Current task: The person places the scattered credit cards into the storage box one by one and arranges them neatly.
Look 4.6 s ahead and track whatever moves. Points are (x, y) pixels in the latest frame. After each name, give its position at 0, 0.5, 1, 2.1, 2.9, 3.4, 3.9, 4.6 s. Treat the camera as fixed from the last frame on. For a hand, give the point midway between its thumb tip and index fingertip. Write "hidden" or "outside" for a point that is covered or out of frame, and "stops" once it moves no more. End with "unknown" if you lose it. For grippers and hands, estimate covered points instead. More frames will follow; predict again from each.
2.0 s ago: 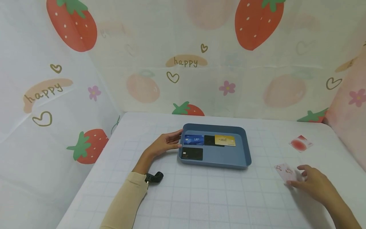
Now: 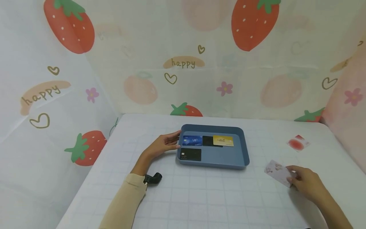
pale pink floral card: (279, 173) (280, 172) (279, 163) (258, 151) (242, 144) (232, 144) (225, 144) (218, 146)
right hand: (277, 170) (279, 168) (277, 160) (258, 146) (243, 140) (233, 139) (226, 139) (220, 140)

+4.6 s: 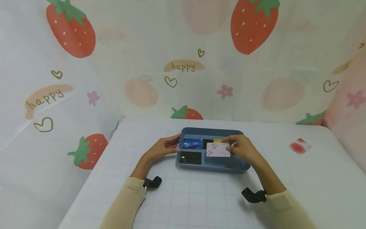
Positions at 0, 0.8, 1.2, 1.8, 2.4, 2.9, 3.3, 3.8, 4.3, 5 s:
pale pink floral card: (218, 149) (216, 154) (215, 157) (214, 158) stops
right hand: (220, 143) (217, 147) (216, 150) (215, 151) (213, 152) (213, 151) (212, 151) (212, 151) (213, 150) (218, 139)

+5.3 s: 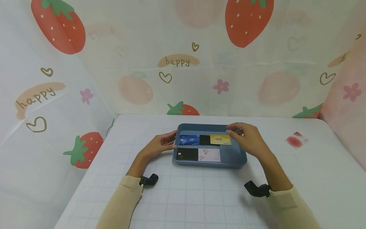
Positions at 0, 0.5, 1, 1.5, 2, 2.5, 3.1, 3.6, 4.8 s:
right hand: (222, 129) (233, 123) (250, 124) (265, 125) (278, 127) (285, 133) (287, 136) (288, 138) (295, 134)

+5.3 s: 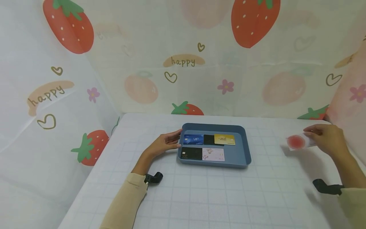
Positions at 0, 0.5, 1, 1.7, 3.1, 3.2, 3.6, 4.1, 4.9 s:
white card with red circle: (301, 141) (291, 140) (280, 139) (266, 139) (234, 146) (232, 147) (228, 151) stops
right hand: (294, 131) (285, 131) (276, 131) (261, 131) (232, 139) (230, 140) (226, 143) stops

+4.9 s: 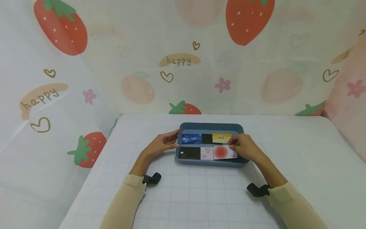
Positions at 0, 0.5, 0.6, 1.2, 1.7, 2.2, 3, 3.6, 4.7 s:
right hand: (223, 144) (222, 145) (222, 145) (222, 145) (221, 145) (221, 146) (221, 146) (212, 148) (203, 153)

